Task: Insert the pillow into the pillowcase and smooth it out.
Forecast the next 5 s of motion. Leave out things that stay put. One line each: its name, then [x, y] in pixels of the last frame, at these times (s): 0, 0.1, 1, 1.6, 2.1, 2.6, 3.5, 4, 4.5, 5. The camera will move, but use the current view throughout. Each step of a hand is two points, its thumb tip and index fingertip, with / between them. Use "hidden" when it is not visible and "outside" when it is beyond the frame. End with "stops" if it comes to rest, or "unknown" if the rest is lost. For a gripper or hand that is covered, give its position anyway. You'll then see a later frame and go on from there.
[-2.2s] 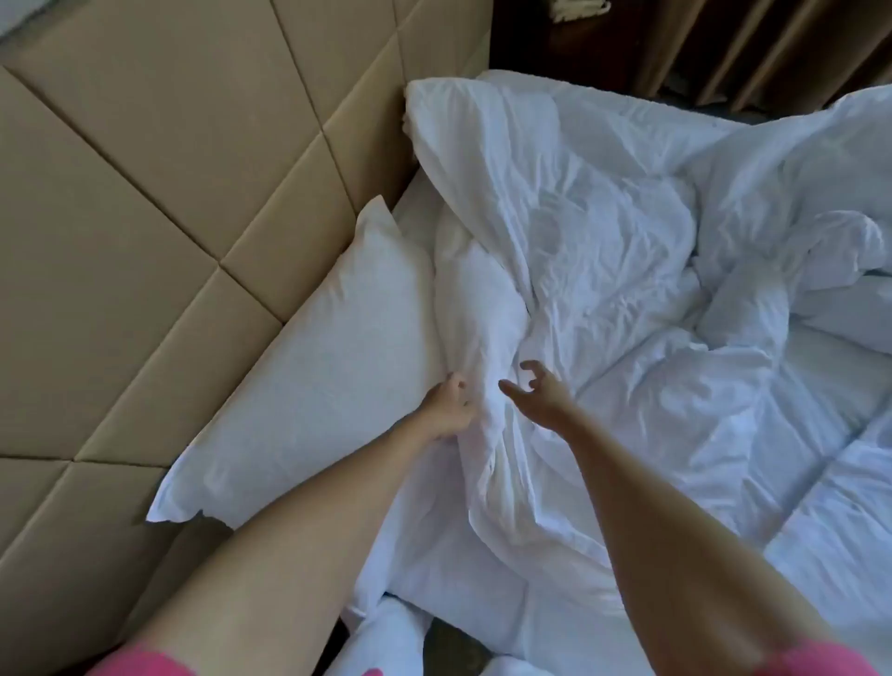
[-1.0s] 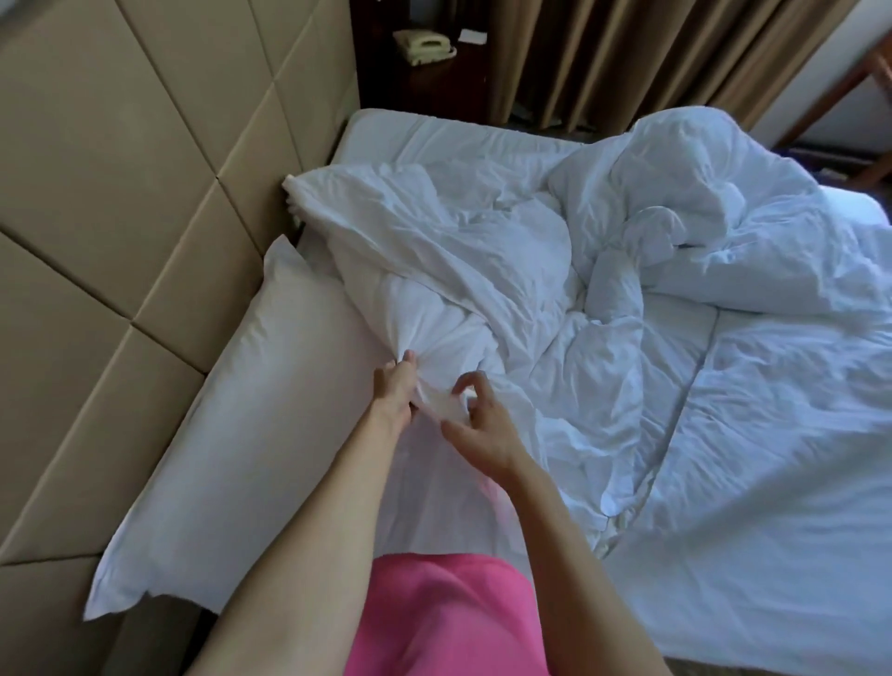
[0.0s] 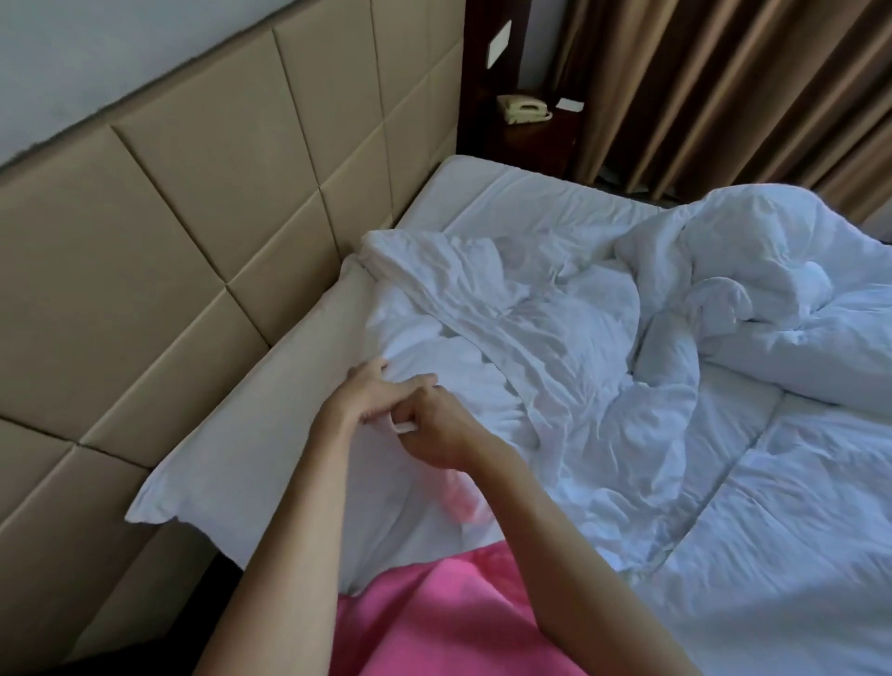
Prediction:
white duvet in its cover: [613, 376] [614, 373] [580, 369] [544, 374] [523, 393] [479, 400] [364, 432] [337, 413] [394, 402] [447, 378]
left hand: [432, 373]/[385, 361] [425, 387]/[384, 378] [308, 333]/[328, 317] [255, 388]/[265, 390] [296, 397]/[274, 398] [270, 544]/[251, 511] outside outside [97, 544]/[102, 528] [284, 400]/[288, 395]
right hand: [418, 423]/[422, 432] [419, 435]/[426, 439] [313, 347]/[284, 334] [346, 358]/[348, 387] [259, 391]/[283, 421] [244, 465]/[288, 483] [199, 419]/[194, 416] [120, 407]/[111, 408] [243, 438]/[241, 425] [350, 420]/[391, 371]

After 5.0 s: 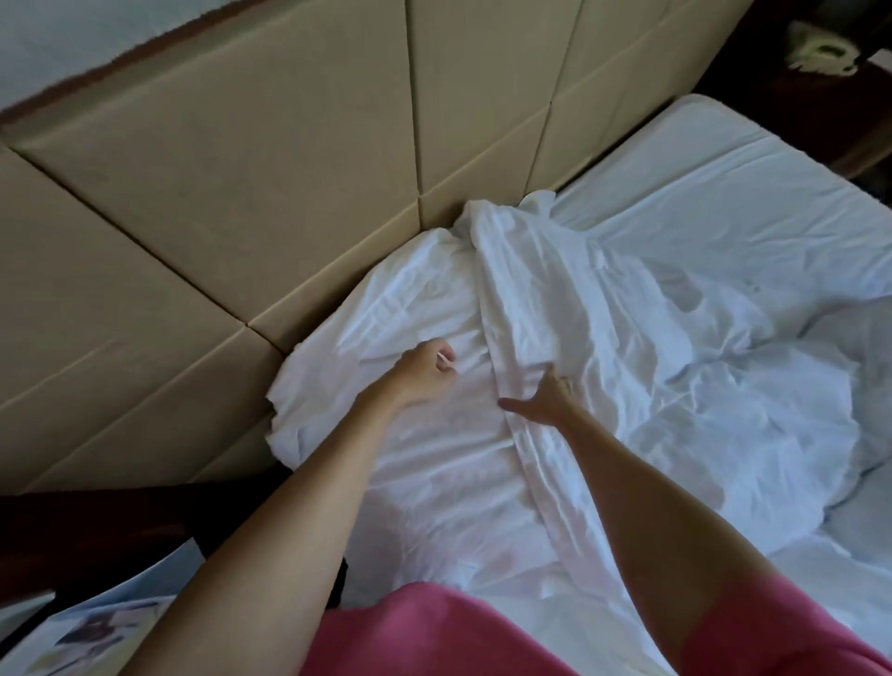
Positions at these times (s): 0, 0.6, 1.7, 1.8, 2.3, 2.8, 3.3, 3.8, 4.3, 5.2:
white duvet in its cover: [627, 404] [650, 394] [731, 433] [733, 433] [756, 354] [762, 291] [657, 363] [657, 363] [571, 377] [568, 463]
left hand: [453, 365]/[454, 357] [560, 374]/[554, 382] [671, 323]/[678, 330] [660, 302]/[679, 312] [620, 111]/[628, 122] [644, 100]/[638, 110] [480, 299]/[480, 275] [362, 365]/[352, 349] [334, 386]/[312, 374] [265, 383]/[227, 398]
right hand: [498, 401]/[556, 362] [556, 381]/[550, 373] [681, 425]/[726, 457] [723, 386]/[722, 424] [694, 175]/[698, 174] [696, 94]/[688, 91] [544, 305]/[542, 305] [422, 423]/[462, 369] [396, 507]/[419, 433] [434, 509]/[438, 565]

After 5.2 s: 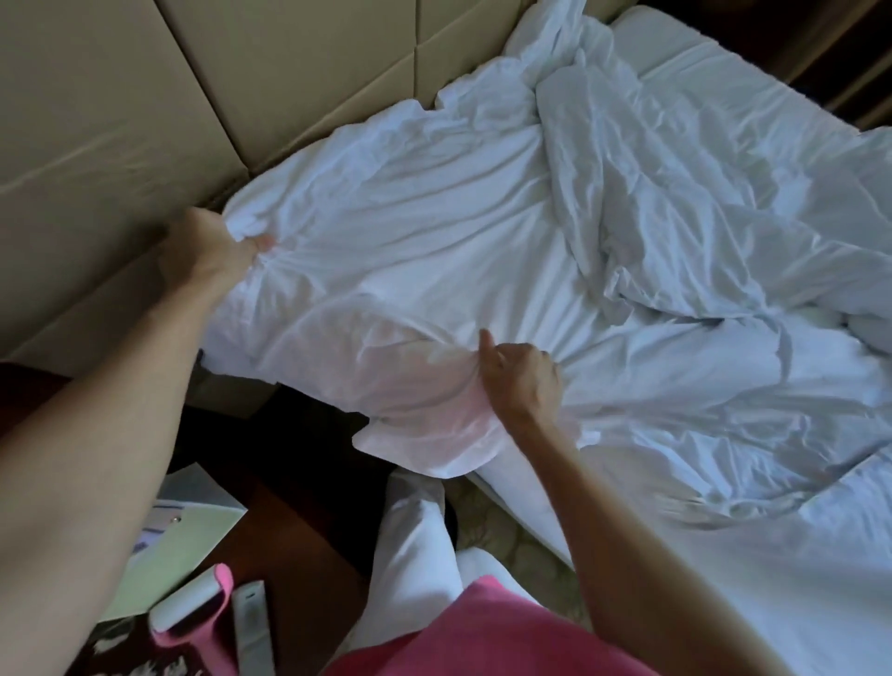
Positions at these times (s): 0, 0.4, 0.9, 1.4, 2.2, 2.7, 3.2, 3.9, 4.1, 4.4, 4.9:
white duvet in its cover: [613, 265] [646, 289] [688, 282] [744, 341] outside outside outside outside outside outside [671, 353]
left hand: [282, 233]/[238, 258] [288, 285]/[269, 247] [501, 322]/[501, 326] [677, 488]/[677, 490] [836, 574]/[822, 616] outside outside outside outside outside outside
right hand: [488, 329]/[499, 382] [494, 352]/[504, 374] [622, 407]/[625, 420] [720, 536]/[728, 490] outside outside outside outside outside outside outside

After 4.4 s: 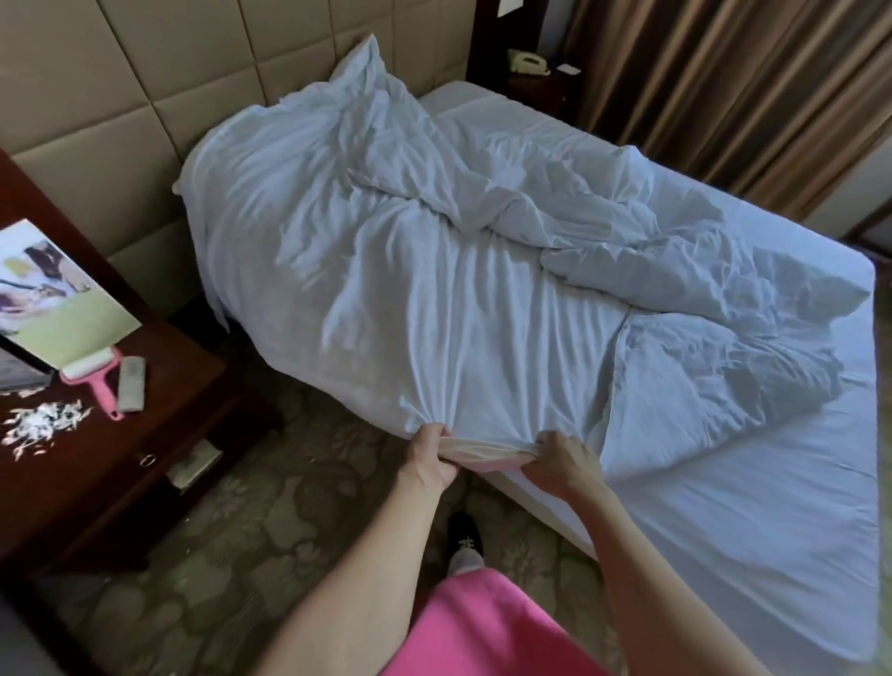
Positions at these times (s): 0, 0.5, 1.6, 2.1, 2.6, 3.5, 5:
white duvet in its cover: [481, 258] [493, 280] [493, 280] [493, 280] [613, 279] [725, 336] outside
left hand: [450, 439]/[450, 432] [435, 458]/[440, 455] [619, 393]/[610, 392] [619, 409]/[574, 394] [641, 397]/[602, 396] [806, 457]/[781, 478] outside
right hand: [526, 459]/[537, 459] [528, 466]/[522, 468] [692, 411]/[680, 410] [639, 411]/[643, 419] [653, 410]/[654, 417] [811, 500]/[808, 535] outside

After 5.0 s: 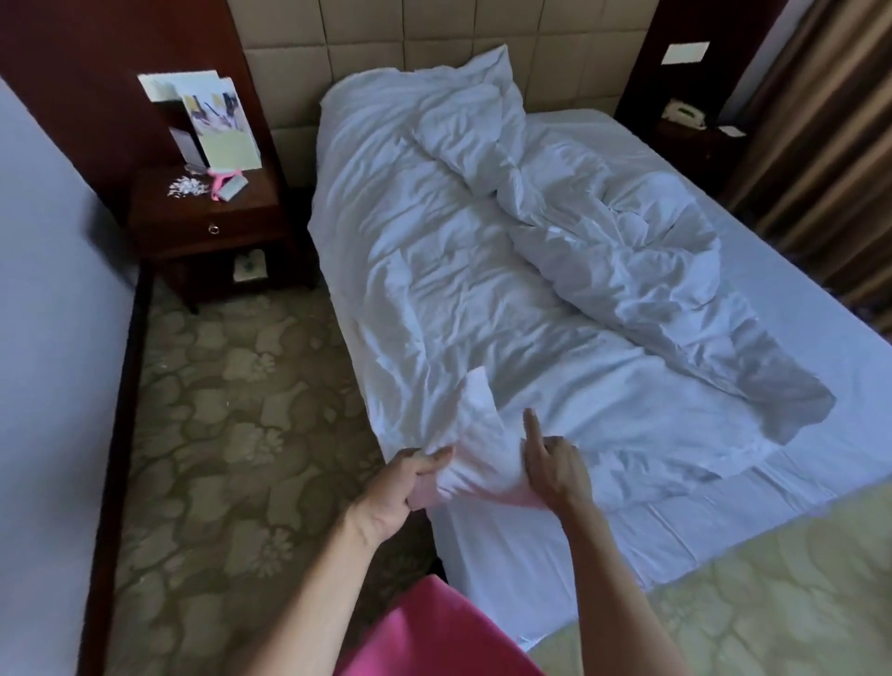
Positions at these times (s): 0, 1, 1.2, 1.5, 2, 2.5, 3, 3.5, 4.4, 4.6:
white duvet in its cover: [523, 286] [509, 364] [546, 354] [619, 347] [639, 338] [634, 370] [589, 394] [530, 317] stops
left hand: [457, 457]/[465, 453] [434, 549]/[447, 534] [494, 546]/[437, 466] [561, 557]/[544, 552] [559, 554]/[550, 563] [506, 599]/[495, 605] [442, 660]/[456, 640] outside outside [755, 665]/[757, 675]
right hand: [530, 425]/[532, 428] [546, 523]/[548, 540] [551, 524]/[566, 553] [537, 535]/[571, 560] [619, 504]/[598, 473] [626, 542]/[630, 519] [634, 604]/[600, 587] outside outside outside

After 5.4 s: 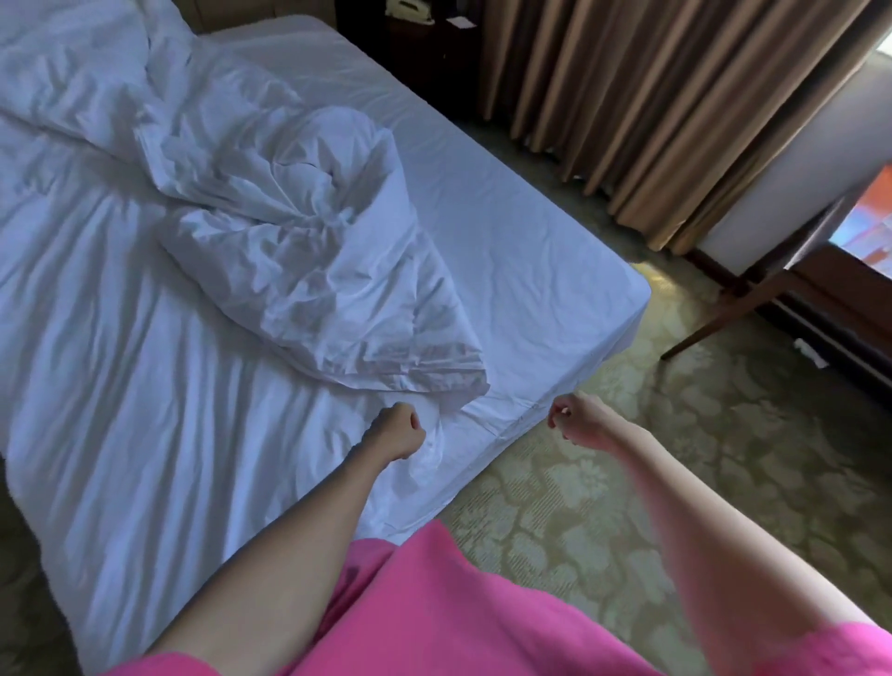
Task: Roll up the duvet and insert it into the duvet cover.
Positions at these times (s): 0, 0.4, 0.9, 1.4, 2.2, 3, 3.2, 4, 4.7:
white duvet in its cover: [223, 293] [223, 293] [223, 293] [261, 332] [231, 277] [319, 245] [359, 210] [389, 227] [472, 181]
left hand: [411, 432]/[412, 438] [336, 393]/[340, 398] [309, 347]/[310, 352] [310, 316]/[310, 333] [442, 277]/[451, 276] [624, 225]/[630, 243] [683, 211]/[699, 219] [597, 192]/[592, 222] [714, 171]/[708, 187]
right hand: [564, 417]/[554, 428] [463, 343]/[455, 358] [360, 290]/[346, 281] [336, 278]/[330, 251] [422, 237]/[434, 263] [603, 216]/[601, 243] [662, 207]/[661, 224] [643, 202]/[666, 209] [673, 150]/[686, 165]

